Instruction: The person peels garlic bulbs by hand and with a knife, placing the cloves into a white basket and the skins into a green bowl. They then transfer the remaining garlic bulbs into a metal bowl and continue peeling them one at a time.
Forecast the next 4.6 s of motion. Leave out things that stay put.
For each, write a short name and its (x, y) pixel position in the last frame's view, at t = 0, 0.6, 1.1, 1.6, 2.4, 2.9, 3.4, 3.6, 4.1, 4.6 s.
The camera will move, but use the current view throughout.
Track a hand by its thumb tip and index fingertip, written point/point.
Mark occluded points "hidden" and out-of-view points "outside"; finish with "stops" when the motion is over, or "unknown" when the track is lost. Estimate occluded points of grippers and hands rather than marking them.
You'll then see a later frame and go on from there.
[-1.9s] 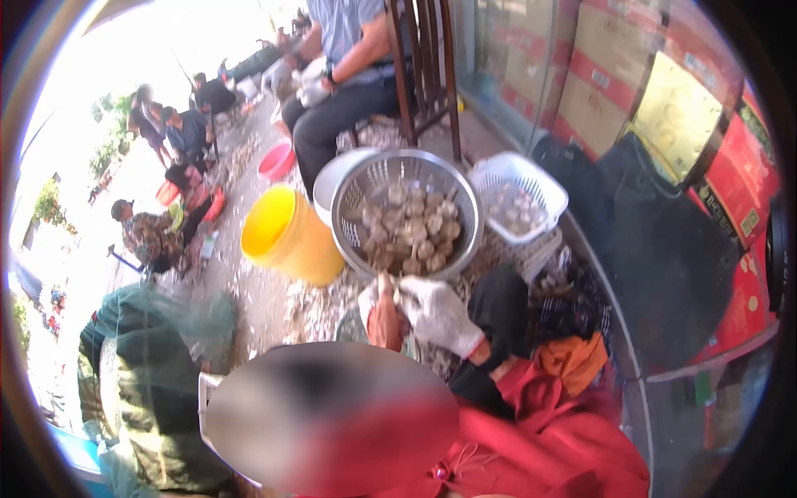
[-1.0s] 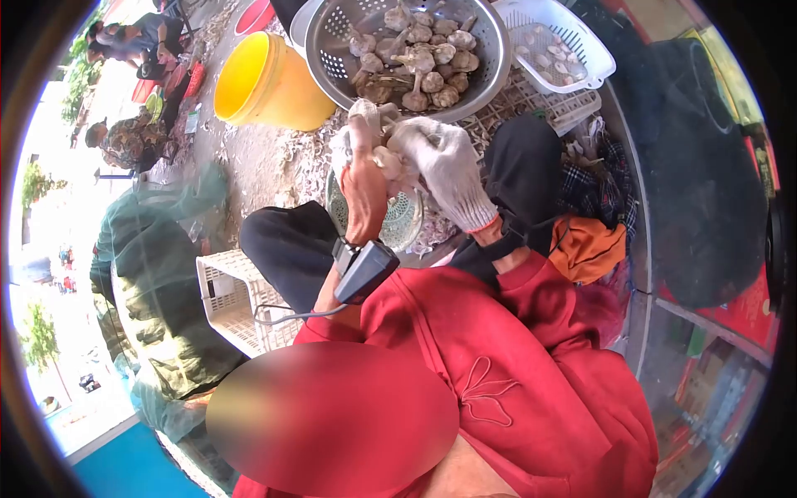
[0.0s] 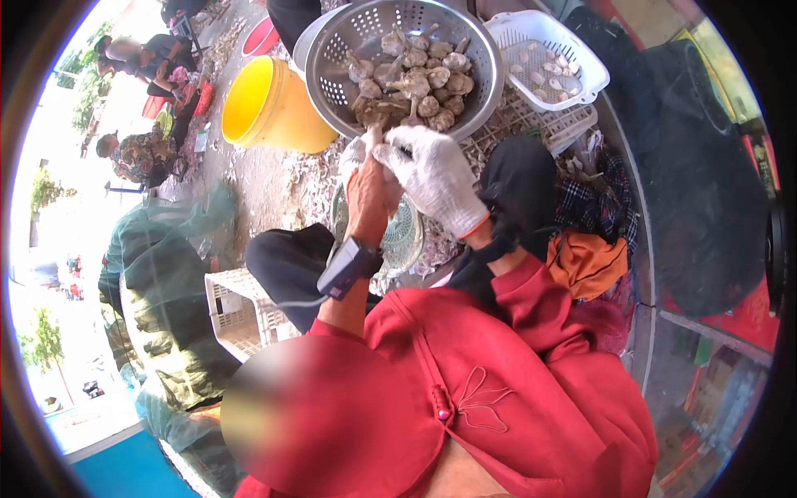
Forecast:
partly peeled garlic bulb: (387, 168) (382, 172) (370, 176) (385, 177) (382, 156) (380, 159) (382, 164) (391, 158) (410, 182) (394, 188)
small paring knife: (481, 124) (408, 141) hidden hidden hidden hidden hidden (539, 129) hidden hidden
left hand: (371, 135)/(391, 173) (333, 136)/(379, 130) (338, 139)/(380, 140) (366, 160)/(387, 159) (354, 139)/(378, 155) (365, 148)/(386, 158) (352, 144)/(385, 155) (358, 139)/(395, 154) (381, 142)/(415, 156) (391, 170)/(411, 196)
right hand: (385, 154)/(391, 146) (414, 126)/(404, 148) (376, 169)/(380, 154) (395, 163)/(389, 172) (400, 160)/(397, 181) (383, 176)/(381, 175) (438, 155)/(431, 173) (551, 64)/(537, 77) (433, 146)/(433, 145) (396, 197)/(401, 187)

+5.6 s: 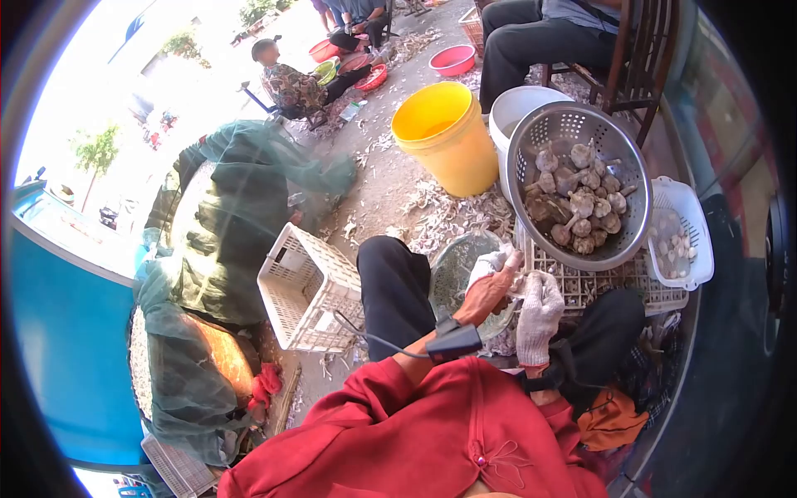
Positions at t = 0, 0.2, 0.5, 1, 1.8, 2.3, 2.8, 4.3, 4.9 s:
partly peeled garlic bulb: (513, 276) (523, 271) (508, 269) (497, 255) hidden hidden hidden hidden hidden
left hand: (516, 254)/(518, 282) (525, 263)/(520, 272) (498, 243)/(518, 260) (482, 229)/(500, 239) (610, 211)/(613, 209) (551, 189)/(548, 183) (603, 205)/(599, 193) (601, 229)/(596, 222) (596, 231)/(596, 222)
right hand: (536, 275)/(528, 274) (532, 267)/(531, 267) (532, 265)/(522, 262) (531, 296)/(537, 284) (471, 353)/(469, 348) (462, 357)/(462, 352) (494, 338)/(498, 327) (553, 300)/(548, 300) (560, 299)/(557, 295)

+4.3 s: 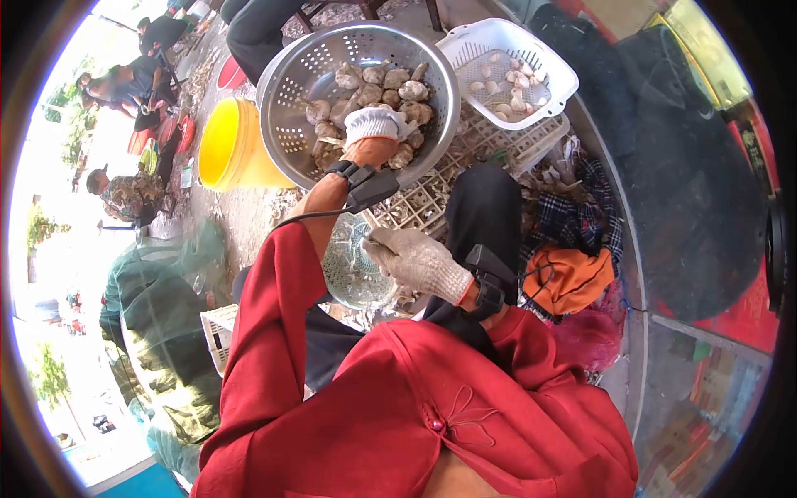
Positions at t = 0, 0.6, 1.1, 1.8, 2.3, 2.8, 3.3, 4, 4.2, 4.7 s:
small paring knife: hidden hidden (432, 150) (382, 171) (376, 157) hidden hidden hidden hidden hidden
garlic bulb with long stem: hidden (397, 143) (386, 155) (371, 157) (369, 176) (336, 208) (339, 228) (333, 250) (330, 240) (324, 256)
left hand: (402, 132)/(394, 128) (401, 135)/(398, 126) (393, 132)/(390, 131) (354, 126)/(369, 135) (352, 150)/(360, 165) (314, 175)/(338, 180) (318, 190)/(340, 206) (315, 215)/(345, 230) (300, 223)/(327, 229) (297, 225)/(322, 228)
right hand: (371, 251)/(376, 248) (388, 237)/(388, 233) (430, 162)/(427, 167) (382, 173)/(389, 173) (383, 171)/(387, 178) (368, 207)/(374, 207) (354, 232)/(362, 224) (336, 243)/(336, 237) (348, 225)/(345, 227) (331, 240)/(334, 237)

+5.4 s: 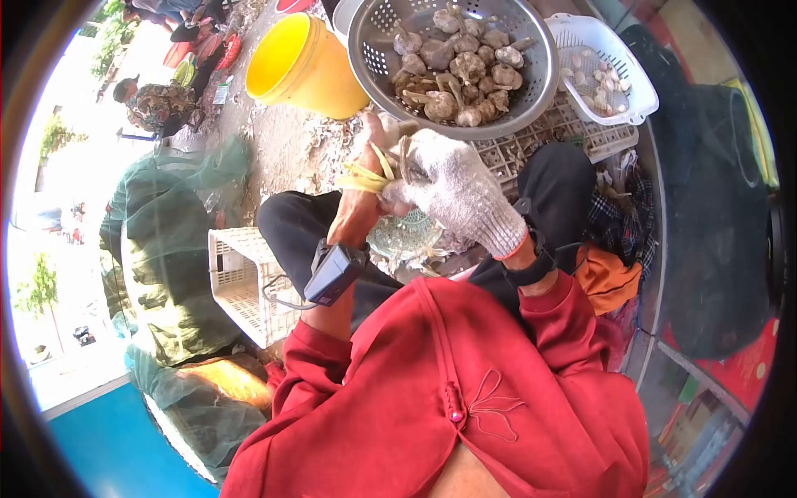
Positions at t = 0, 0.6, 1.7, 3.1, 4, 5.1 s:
small paring knife: hidden (489, 140) hidden (429, 162) (433, 171) hidden
garlic bulb with long stem: (394, 187) (392, 189) (404, 192) (403, 187) (399, 187) (346, 169)
left hand: (363, 115)/(410, 136) (353, 143)/(393, 161) (380, 147)/(397, 189) (387, 144)/(410, 167) (378, 150)/(397, 168) (324, 158)/(355, 158)
right hand: (398, 191)/(400, 160) (462, 145)/(454, 154) (406, 171)/(413, 163) (408, 163)/(412, 154) (410, 178)/(417, 178) (461, 113)/(449, 111)

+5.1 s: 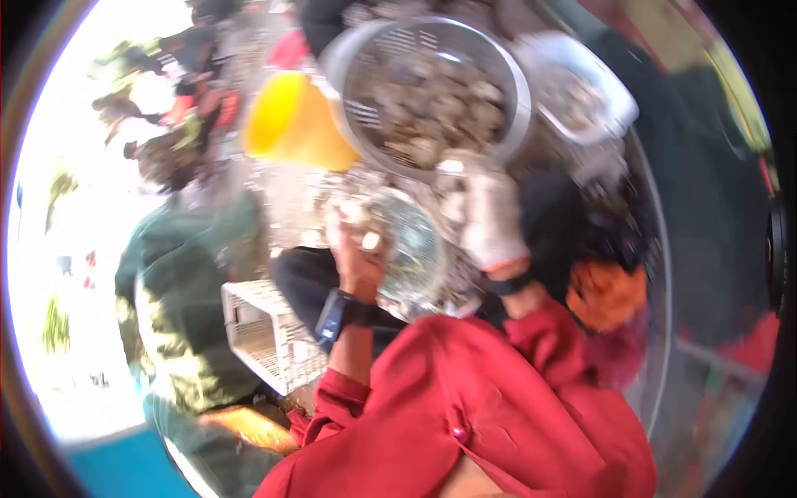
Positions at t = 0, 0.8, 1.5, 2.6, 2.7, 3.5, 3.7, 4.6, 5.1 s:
small paring knife: hidden (427, 209) hidden hidden hidden (421, 241) (423, 241) hidden hidden
garlic bulb with long stem: (361, 224) (405, 251) (403, 233) (406, 255) (403, 255) (399, 250) (402, 254) (400, 248) (402, 234)
left hand: (341, 214)/(369, 214) (396, 208)/(417, 241) (394, 199)/(411, 202) (403, 200)/(407, 256) (402, 203)/(397, 259) (378, 220)/(410, 252) (389, 225)/(411, 240) (366, 222)/(398, 209) (368, 199)/(409, 204)
right hand: (457, 170)/(447, 168) (399, 229)/(400, 234) (406, 237)/(404, 226) (420, 247)/(414, 237) (417, 241)/(415, 239) (400, 244)/(396, 233) (400, 245)/(395, 239) (443, 214)/(429, 233) (402, 215)/(399, 223)

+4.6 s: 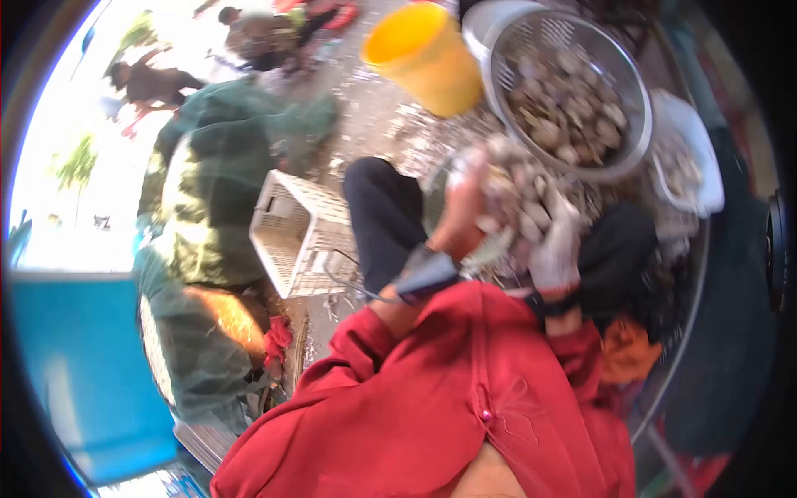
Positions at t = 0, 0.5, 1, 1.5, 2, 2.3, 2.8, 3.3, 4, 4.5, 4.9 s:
small paring knife: hidden hidden hidden (578, 189) (565, 171) (556, 160) (539, 141) (505, 228) hidden hidden (558, 175)
garlic bulb with long stem: (498, 193) (510, 179) (511, 199) (526, 169) (511, 212) (498, 220) (491, 174) (475, 179) (487, 192) stops
left hand: (478, 152)/(510, 156) (493, 131)/(519, 157) (514, 146)/(529, 170) (496, 113)/(552, 136) (504, 154)/(525, 195) (495, 173)/(511, 203) (509, 122)/(505, 165) (462, 128)/(501, 141) (483, 155)/(483, 187) (502, 154)/(504, 174) (479, 149)/(503, 169)
right hand: (554, 180)/(535, 190) (526, 160)/(515, 167) (522, 182)/(525, 173) (624, 140)/(600, 136) (532, 182)/(527, 180) (522, 202)/(519, 199) (510, 143)/(500, 141) (525, 172)/(510, 173) (502, 177)/(507, 173) (509, 183)/(509, 181) (530, 177)/(528, 171)

